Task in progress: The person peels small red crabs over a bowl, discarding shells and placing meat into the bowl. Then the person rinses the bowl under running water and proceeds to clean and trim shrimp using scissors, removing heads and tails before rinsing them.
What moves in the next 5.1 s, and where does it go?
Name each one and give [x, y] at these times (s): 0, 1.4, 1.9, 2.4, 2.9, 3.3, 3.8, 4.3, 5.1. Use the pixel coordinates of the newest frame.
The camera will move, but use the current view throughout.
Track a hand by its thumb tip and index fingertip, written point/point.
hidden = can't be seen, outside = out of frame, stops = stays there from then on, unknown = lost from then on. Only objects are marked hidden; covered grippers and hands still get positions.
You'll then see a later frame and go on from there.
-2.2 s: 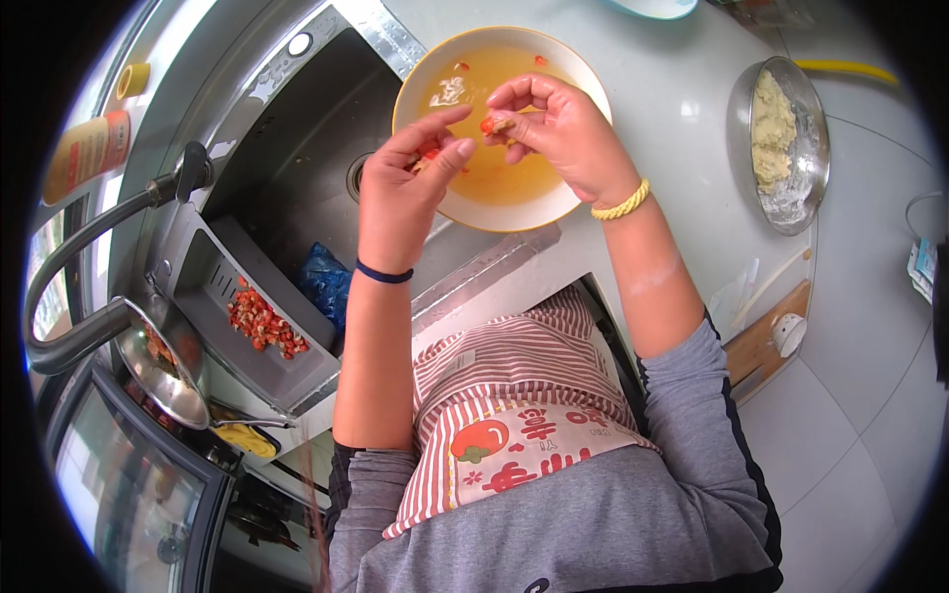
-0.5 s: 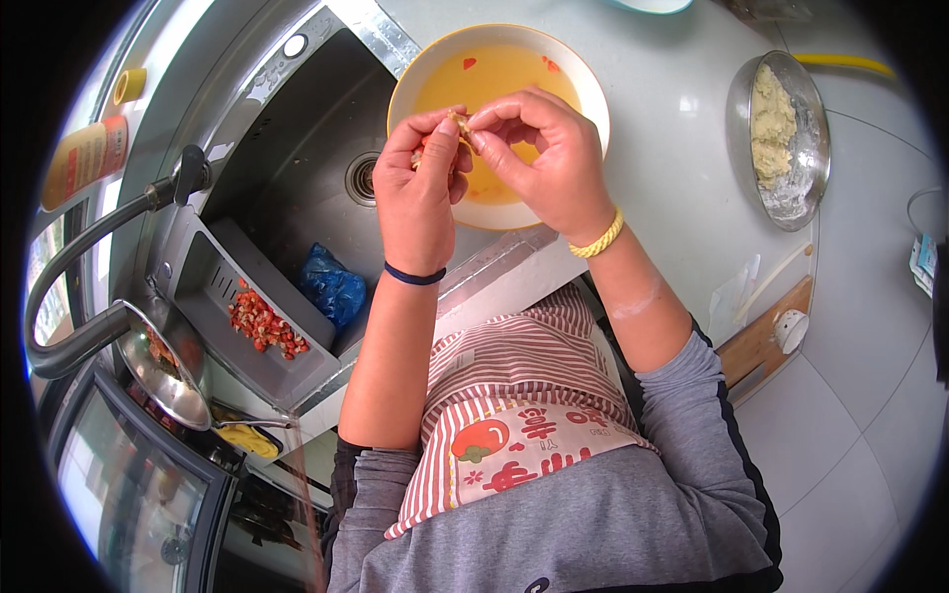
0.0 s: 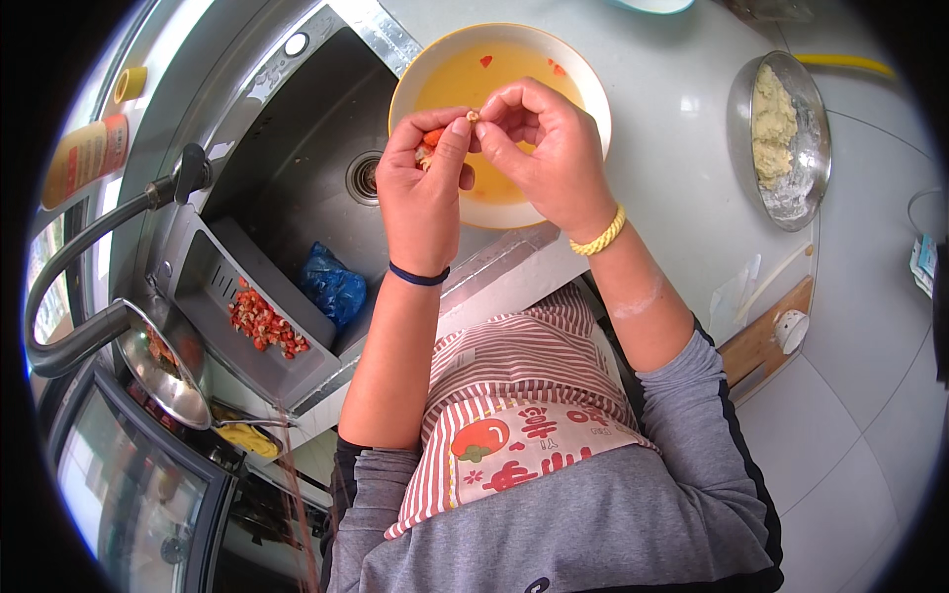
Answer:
handful of red crayfish tails: [429, 148] [462, 155] [458, 157] [454, 163] [443, 156] [449, 157] [452, 154] [439, 154] [457, 162]
red crayfish tail with pale meat: [473, 119] [487, 133] [499, 146] [499, 158] [483, 147] [486, 143] [487, 145] [476, 143] [495, 156]
left hand: [461, 123]/[463, 115] [485, 143]/[480, 124] [488, 155]/[493, 142] [489, 163]/[495, 146] [471, 153]/[466, 141] [475, 154]/[468, 142] [479, 149]/[469, 138] [465, 148]/[459, 139] [483, 157]/[457, 132]
right hand: [481, 127]/[490, 119] [494, 128]/[502, 118] [512, 134]/[507, 128] [519, 126]/[514, 124] [527, 129]/[523, 128] [504, 137]/[499, 130] [501, 137]/[506, 138] [524, 121]/[518, 121] [504, 145]/[500, 138]

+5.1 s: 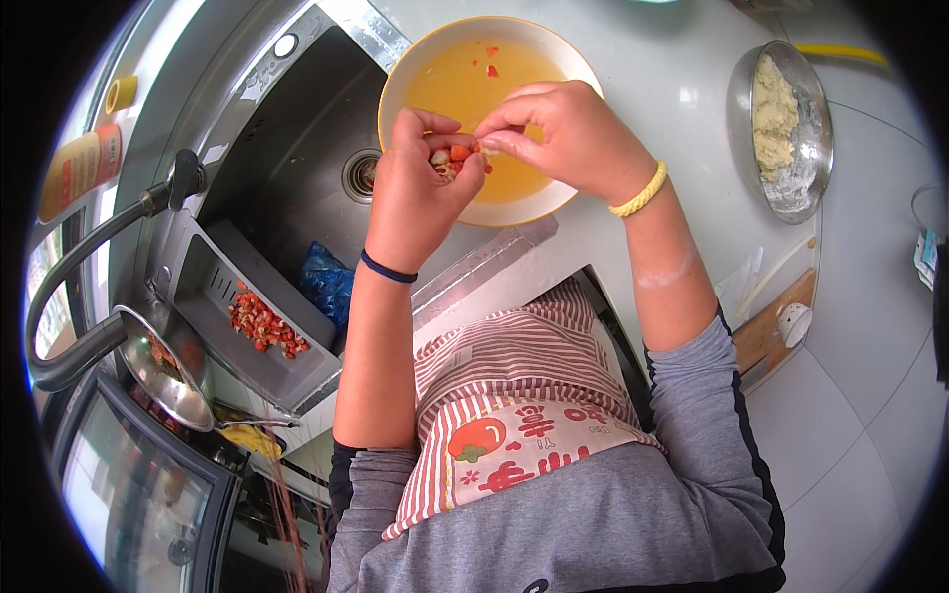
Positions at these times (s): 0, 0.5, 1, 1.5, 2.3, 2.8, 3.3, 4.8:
handful of red crayfish tails: [448, 160] [434, 155] [438, 153] [430, 152] [438, 158] [446, 162] [441, 165] [394, 157]
red crayfish tail with pale meat: [486, 153] [473, 141] [474, 142] [470, 142] [479, 149] [486, 153] [484, 158] hidden
left hand: [474, 154]/[447, 130] [464, 147]/[437, 128] [469, 146]/[437, 127] [457, 148]/[441, 135] [469, 155]/[469, 142] [474, 161]/[474, 153] [472, 165]/[478, 149] [434, 142]/[435, 122]
right hand: [495, 141]/[491, 134] [517, 138]/[520, 131] [493, 142]/[495, 128] [519, 125]/[516, 118] [493, 140]/[492, 132] [499, 136]/[504, 136] [511, 120]/[512, 120] [485, 141]/[472, 153]

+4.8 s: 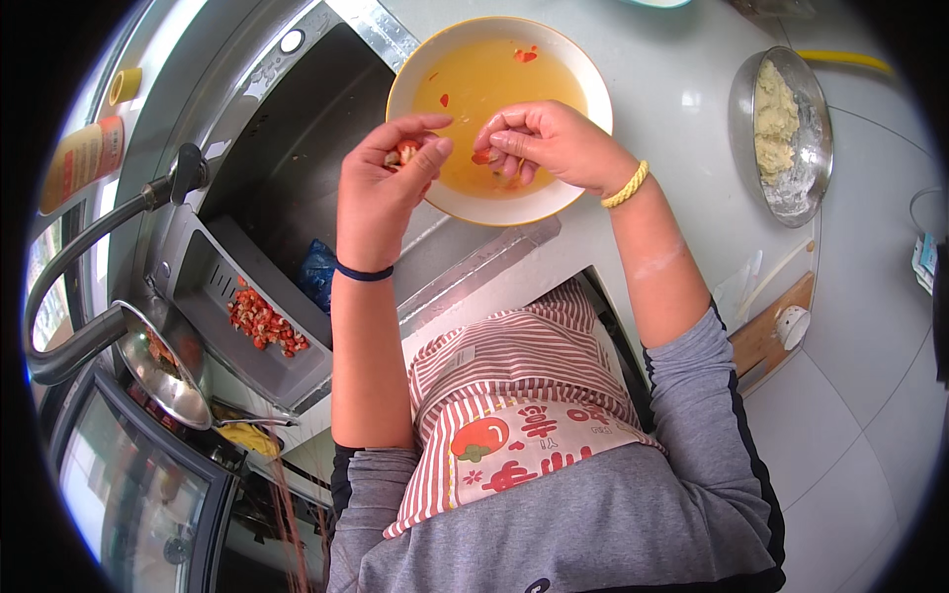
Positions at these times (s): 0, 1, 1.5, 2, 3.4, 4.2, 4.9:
white bowl with orange rim: [500, 122] [500, 122] [500, 122] [500, 122] [482, 127] [533, 87] [351, 187]
handful of red crayfish tails: [402, 154] [395, 154] [436, 149] [375, 176] [322, 252] [270, 347] hidden
red crayfish tail: hidden [479, 138] [475, 126] [390, 132] hidden hidden hidden
left hand: [443, 140]/[443, 120] [444, 140]/[443, 119] [479, 141]/[471, 117] [356, 126]/[379, 118] [296, 240]/[302, 225] [250, 367]/[252, 340] [322, 234]/[330, 212]
right hand: [492, 141]/[478, 152] [482, 133]/[470, 130] [478, 111]/[483, 119] [530, 153]/[509, 134] [537, 151]/[518, 133] [575, 149]/[574, 116] [432, 161]/[406, 114]

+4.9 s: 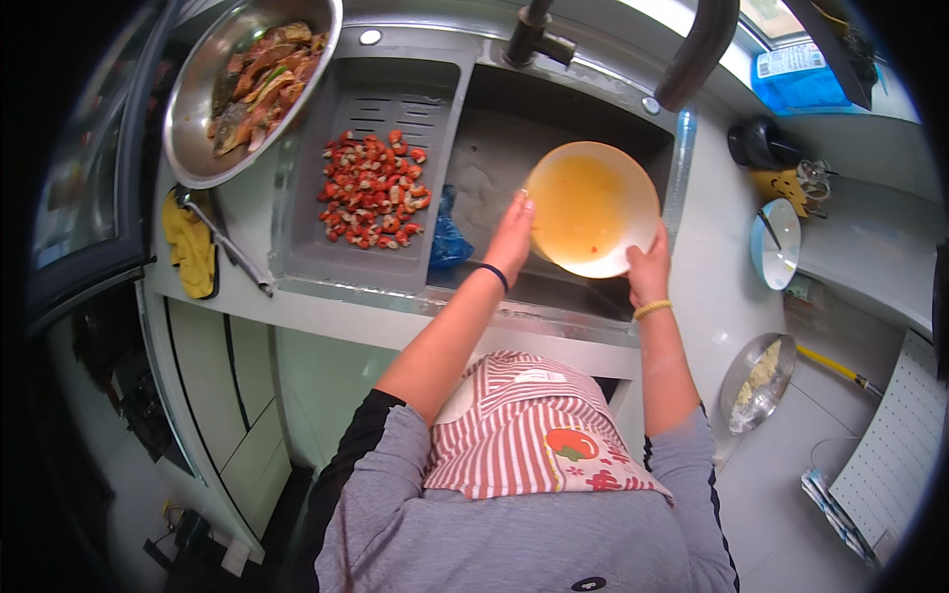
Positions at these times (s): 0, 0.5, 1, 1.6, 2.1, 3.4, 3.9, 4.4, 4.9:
white bowl with orange rim: [592, 209] [615, 172] [599, 193] [546, 180] [563, 176] [574, 175] [611, 165] [583, 190] [578, 204]
left hand: [531, 203]/[526, 193] [566, 198]/[547, 177] [547, 229]/[557, 202] [516, 230]/[507, 193] [533, 223]/[528, 191] [552, 222]/[551, 204] [588, 157]/[608, 154] [553, 214]/[543, 198] [530, 200]/[542, 169]
right hand: [633, 249]/[646, 214] [676, 202]/[663, 164] [646, 216]/[655, 191] [541, 57]/[554, 41] [569, 101]/[583, 64] [611, 214]/[653, 174] [629, 214]/[638, 168] [600, 219]/[611, 203] [616, 199]/[610, 178]

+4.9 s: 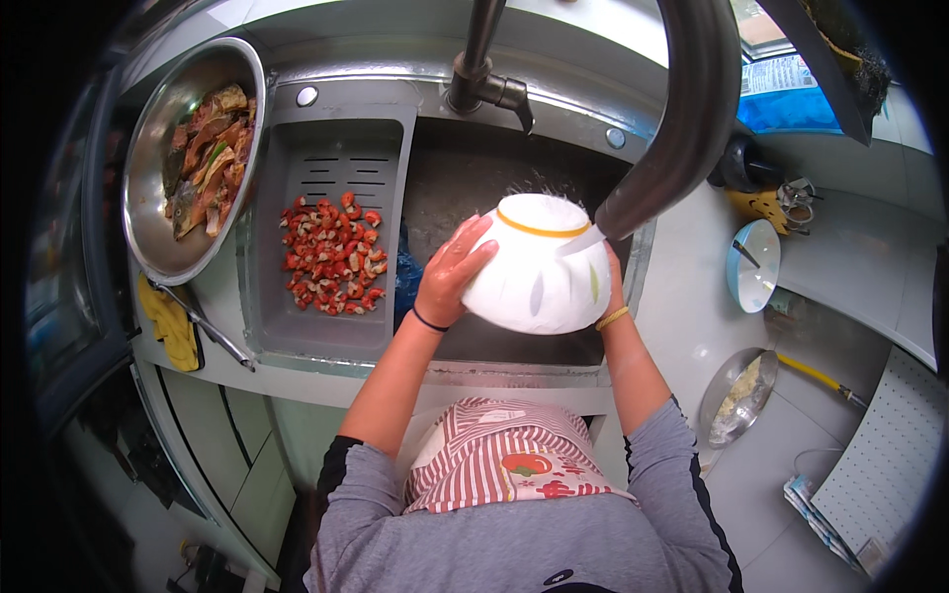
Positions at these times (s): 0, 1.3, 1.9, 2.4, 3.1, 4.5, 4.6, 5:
white bowl with orange rim: [537, 267] [582, 339] [595, 345] [684, 330] [694, 343] stops
blue plastic bag of shrimp: [408, 276] [408, 276] [408, 276] [408, 276] [418, 272] [506, 302] [511, 296] [502, 252]
left hand: [487, 266]/[495, 239] [535, 351]/[564, 373] [542, 323]/[539, 299] [452, 293]/[424, 269] [456, 284]/[452, 282] [442, 245]/[442, 231] [452, 243]/[458, 223] [473, 310]/[472, 294]
right hand: [581, 246]/[574, 221] [603, 256]/[601, 274] [618, 380]/[625, 339] [672, 373]/[683, 347] [664, 393]/[653, 373] [533, 279]/[527, 258] [540, 274]/[533, 263] [502, 286]/[500, 274]

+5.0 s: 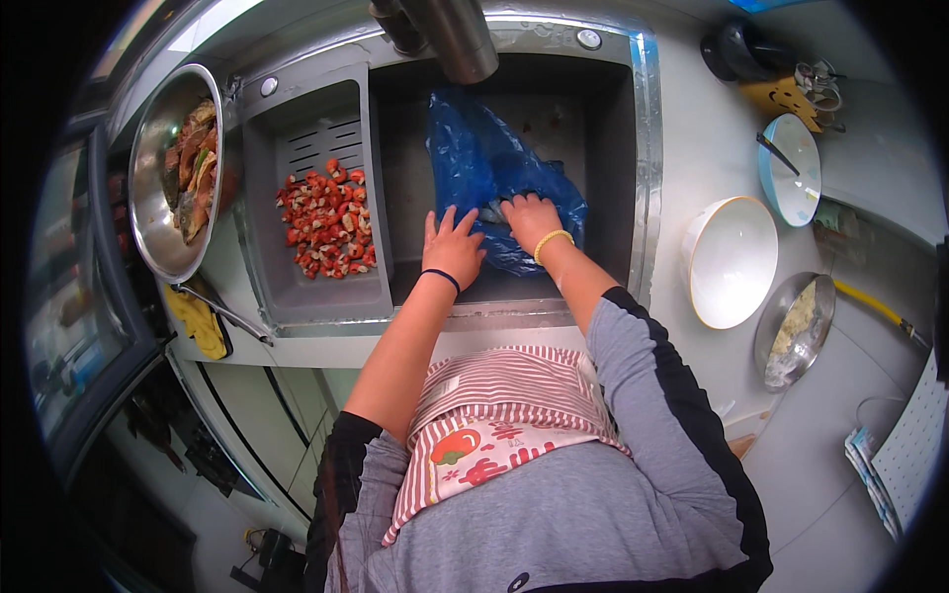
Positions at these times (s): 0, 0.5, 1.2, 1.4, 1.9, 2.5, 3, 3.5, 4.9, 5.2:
blue plastic bag of shrimp: [501, 185] [488, 199] [488, 199] [488, 199] [488, 199] [488, 199] [488, 199] [487, 198] [497, 210] [497, 210]
raw gray shrimp: hidden [501, 221] [525, 248] [530, 255] [530, 248] [461, 206] [482, 222] [442, 213] [465, 217] [466, 220]
metal kitchen scissors: [819, 85] [819, 85] [819, 85] [819, 85] [819, 85] [819, 85] [819, 85] [819, 85] [798, 65] [835, 83]
left hand: [480, 251]/[479, 234] [482, 237]/[475, 220] [512, 260]/[510, 240] [518, 267]/[517, 250] [516, 260]/[509, 245] [459, 223]/[449, 216] [472, 209]/[463, 210] [443, 215]/[446, 205] [465, 206]/[466, 207] [461, 211]/[470, 217]
right hand: [514, 223]/[511, 211] [515, 230]/[513, 216] [536, 257]/[534, 238] [543, 269]/[541, 246] [542, 252]/[540, 225] [521, 198]/[524, 159] [487, 200]/[473, 182] [503, 216]/[500, 189] [811, 70]/[816, 67] [865, 85]/[864, 84]

